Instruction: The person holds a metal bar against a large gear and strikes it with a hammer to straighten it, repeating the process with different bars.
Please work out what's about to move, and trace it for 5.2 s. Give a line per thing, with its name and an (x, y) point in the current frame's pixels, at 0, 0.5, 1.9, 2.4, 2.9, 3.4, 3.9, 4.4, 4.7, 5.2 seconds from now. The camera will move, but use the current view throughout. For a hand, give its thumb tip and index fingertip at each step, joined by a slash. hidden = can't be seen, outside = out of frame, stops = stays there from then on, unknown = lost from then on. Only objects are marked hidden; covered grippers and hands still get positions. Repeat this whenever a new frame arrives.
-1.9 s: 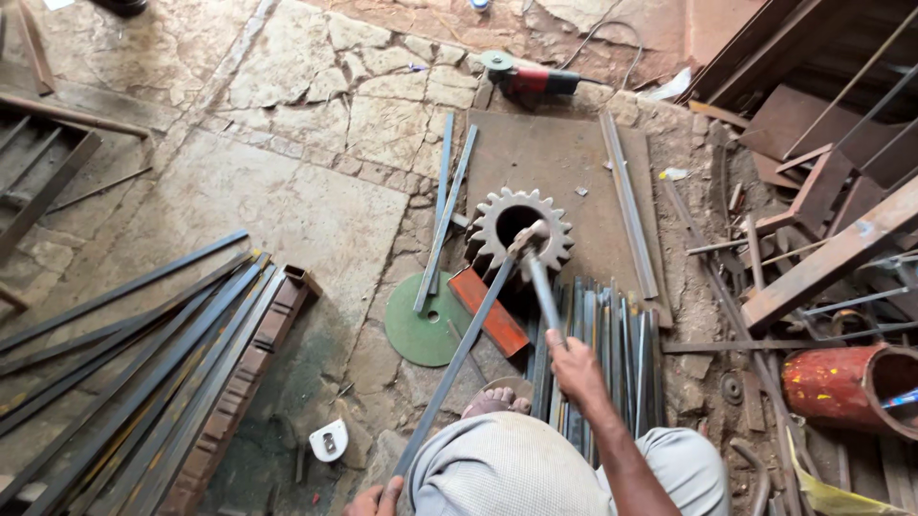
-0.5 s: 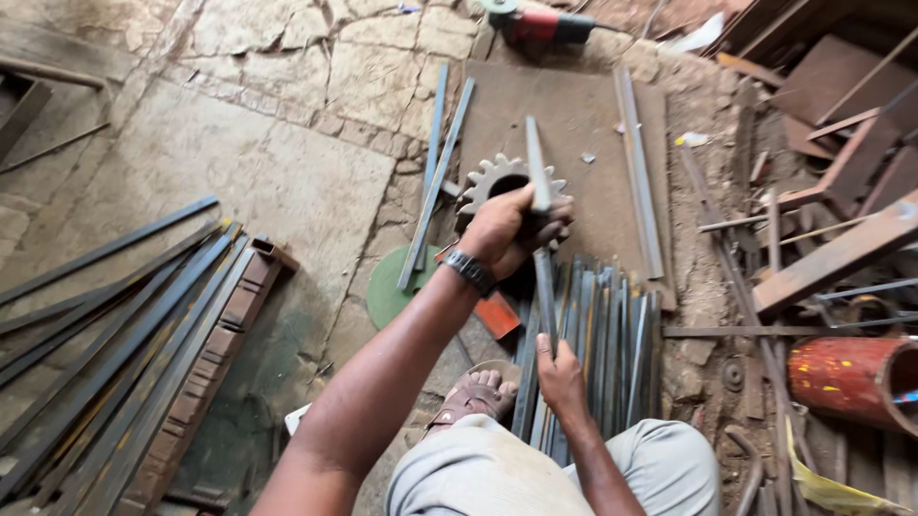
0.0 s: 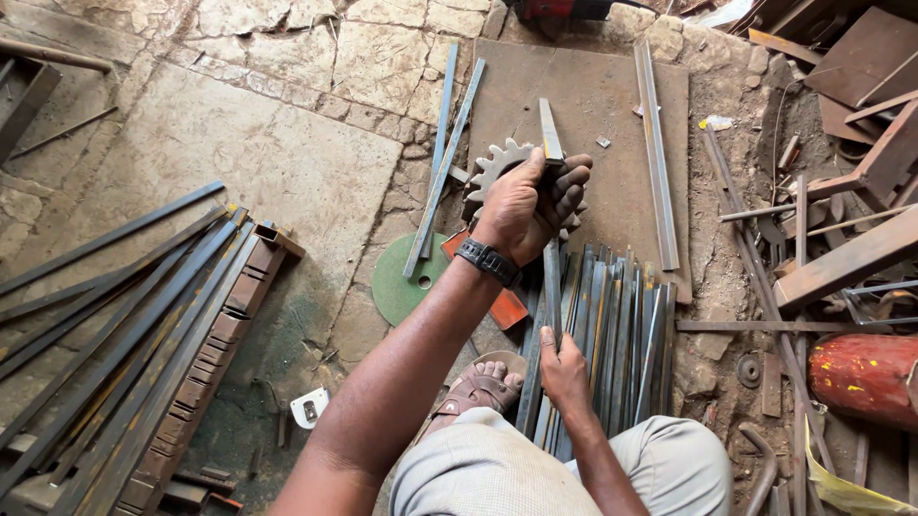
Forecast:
hammer: (552, 280) (553, 283) (571, 210) (559, 211) (564, 227) (560, 288) (558, 280) (560, 277) (600, 258) (564, 215)
blue-grey flat metal bar: (549, 132) (548, 132) (525, 171) (527, 187) (523, 204) (526, 170) (529, 153) (516, 178) (525, 149) (527, 164)
left hand: (531, 147)/(571, 158) (545, 157)/(558, 164) (500, 255)/(507, 289) (498, 276)/(501, 308) (491, 297)/(499, 323) (523, 184)/(537, 212) (518, 158)/(541, 181) (507, 250)/(513, 273) (502, 237)/(506, 272) (501, 245)/(503, 280)
right hand: (547, 330)/(548, 352) (546, 333)/(546, 357) (563, 277)/(556, 302) (559, 286)/(556, 314) (563, 289)/(565, 308) (552, 331)/(558, 350) (548, 329)/(553, 353) (553, 334)/(555, 365) (569, 324)/(560, 338) (553, 281)/(548, 312)

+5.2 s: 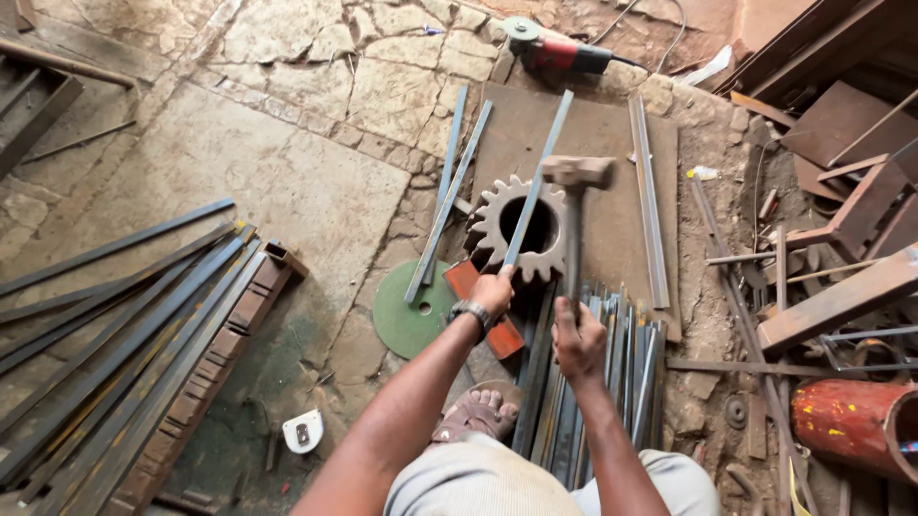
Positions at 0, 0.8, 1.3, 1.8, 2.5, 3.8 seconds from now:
hammer: (572, 236) (586, 298) (572, 303) (569, 302) (570, 295) (577, 293)
blue-grey flat metal bar: (536, 186) (545, 207) (552, 182) (553, 179) (535, 194) (559, 179)
left hand: (508, 264)/(509, 298) (544, 215)/(551, 242) (543, 184)/(566, 209) (533, 178)/(588, 194) (495, 271)/(492, 301) (545, 186)/(571, 202)
right hand: (560, 300)/(553, 330) (568, 347)/(571, 372) (552, 351)/(558, 370) (549, 350)/(556, 366) (562, 349)/(565, 371) (571, 338)/(572, 372)

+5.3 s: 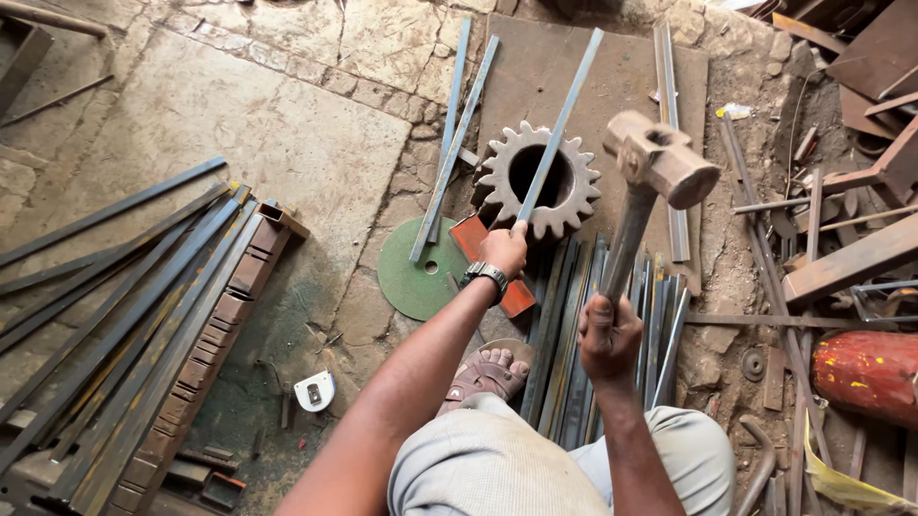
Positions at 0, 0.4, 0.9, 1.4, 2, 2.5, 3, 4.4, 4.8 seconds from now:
hammer: (631, 229) (603, 223) (587, 248) (586, 248) (567, 209) (595, 246) (580, 254) (575, 262) (571, 263)
blue-grey flat metal bar: (556, 136) (553, 146) (562, 128) (549, 149) (525, 216) (554, 158) (566, 131) (544, 106) (530, 139)
left hand: (524, 219)/(522, 252) (520, 224)/(518, 253) (558, 132)/(569, 149) (531, 225)/(536, 241) (473, 308)/(468, 324) (549, 173)/(559, 200) (561, 135)/(580, 158) (490, 156)/(520, 170) (480, 223)/(486, 248)
right hand: (602, 300)/(586, 315) (595, 283)/(588, 317) (579, 294)/(576, 328) (580, 300)/(572, 328) (569, 258)/(564, 288) (583, 302)/(578, 336) (568, 300)/(565, 334) (564, 311)/(559, 339) (559, 308)/(556, 338)

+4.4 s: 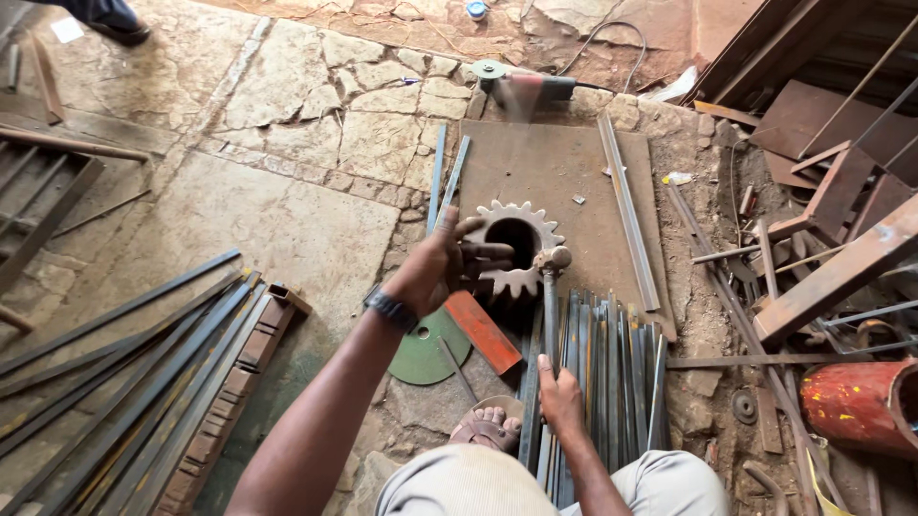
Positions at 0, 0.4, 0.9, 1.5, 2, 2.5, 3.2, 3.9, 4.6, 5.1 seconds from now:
hammer: (549, 312) (546, 314) (554, 309) (553, 302) (526, 269) (537, 262) (560, 300) (551, 291) (538, 246) (552, 297)
blue-grey flat metal bar: (499, 179) (497, 207) (520, 211) (488, 246) (491, 286) (486, 299) (517, 217) (496, 232) (496, 241) (488, 198)
left hand: (459, 220)/(487, 231) (459, 280)/(466, 302) (522, 210)/(527, 222) (461, 325)/(464, 352) (457, 371)/(460, 398) (450, 387)/(459, 415) (519, 215)/(524, 228) (491, 273)/(498, 303) (470, 325)/(477, 354) (486, 205)/(502, 221)
right hand: (544, 358)/(543, 387) (539, 356)/(540, 386) (545, 354)/(545, 390) (552, 355)/(551, 386) (537, 309)/(542, 338) (535, 308)/(541, 342) (553, 346)/(555, 383) (547, 339)/(549, 369) (533, 298)/(535, 326) (545, 343)/(549, 377)

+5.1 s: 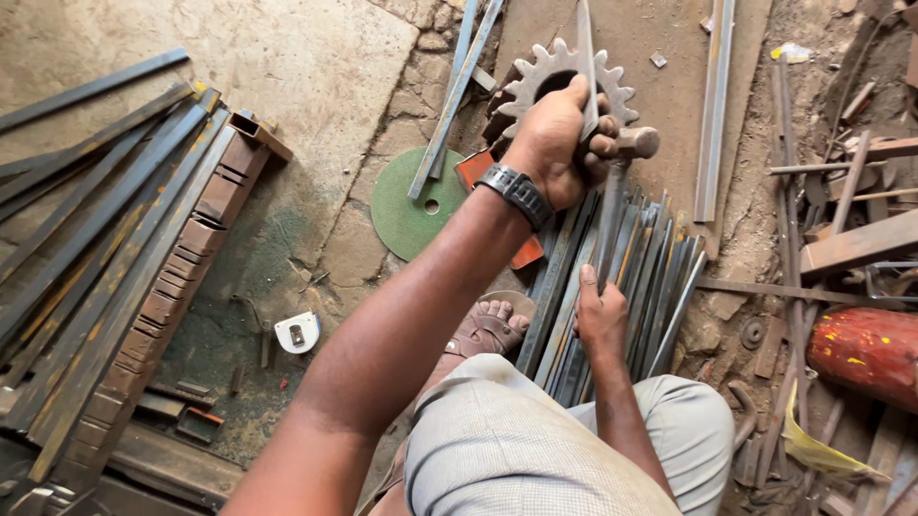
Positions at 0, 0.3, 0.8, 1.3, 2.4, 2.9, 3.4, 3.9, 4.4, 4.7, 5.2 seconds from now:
hammer: (611, 212) (606, 216) (608, 207) (583, 158) (607, 214) (611, 211) (618, 139) (616, 226) (658, 206) (578, 203) (587, 187)
blue-grey flat metal bar: (587, 64) (591, 58) (555, 103) (555, 135) (590, 58) (573, 101) (563, 115) (540, 155) (470, 281) stops
left hand: (579, 74)/(598, 106) (578, 57)/(604, 90) (527, 191)/(538, 225) (501, 239)/(504, 265) (578, 61)/(600, 98) (560, 137)/(570, 164) (519, 207)/(511, 226) (488, 274)/(476, 301) (391, 393)/(395, 435) (389, 395)/(393, 440) (381, 394)/(385, 434)
right hand: (589, 266)/(582, 302) (582, 267)/(576, 299) (589, 268)/(580, 297) (583, 219)/(573, 247) (583, 267)/(579, 298) (589, 271)/(580, 297) (597, 217)/(589, 244) (590, 277)/(583, 303) (621, 294)/(605, 310) (589, 265)/(587, 295) (597, 252)/(591, 287)

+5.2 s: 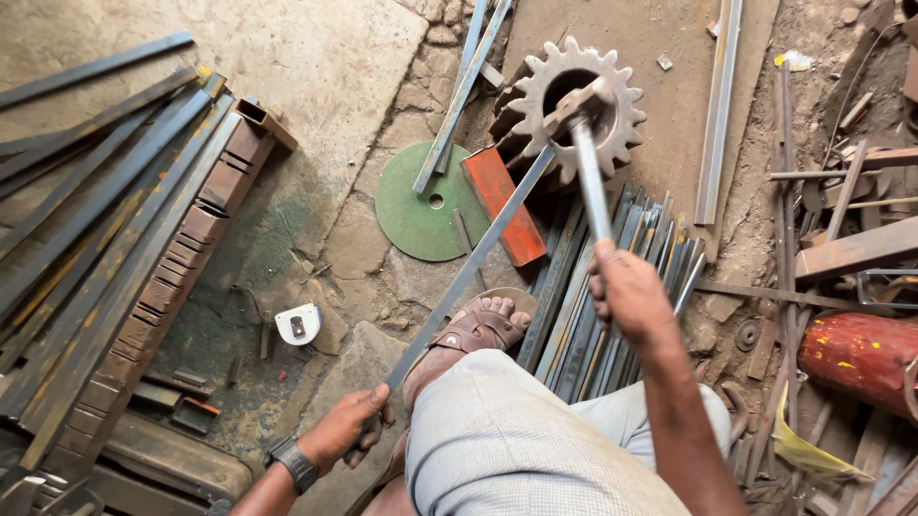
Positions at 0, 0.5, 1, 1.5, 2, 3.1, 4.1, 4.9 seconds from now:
hammer: (591, 179) (671, 140) (621, 185) (740, 138) (662, 160) (507, 274) (504, 322) (504, 322)
blue-grey flat metal bar: (466, 275) (487, 241) (466, 242) (470, 259) (463, 270) (461, 70) (454, 79) (454, 79)
flat metal bar with rusty streak: hidden hidden hidden hidden hidden hidden (660, 235) (605, 103)
left hand: (382, 386)/(386, 426) (413, 355)/(402, 363) (399, 354)/(382, 363) (388, 365)/(377, 410) (383, 378)/(372, 422) (433, 166)/(414, 141) (379, 375)/(368, 351) (560, 200)/(562, 219)
right hand: (601, 245)/(594, 280) (680, 217)/(660, 249) (647, 229)/(638, 263) (688, 241)/(667, 266) (620, 266)/(609, 290) (529, 351)/(545, 328) (643, 291)/(655, 276) (590, 182)/(586, 168)

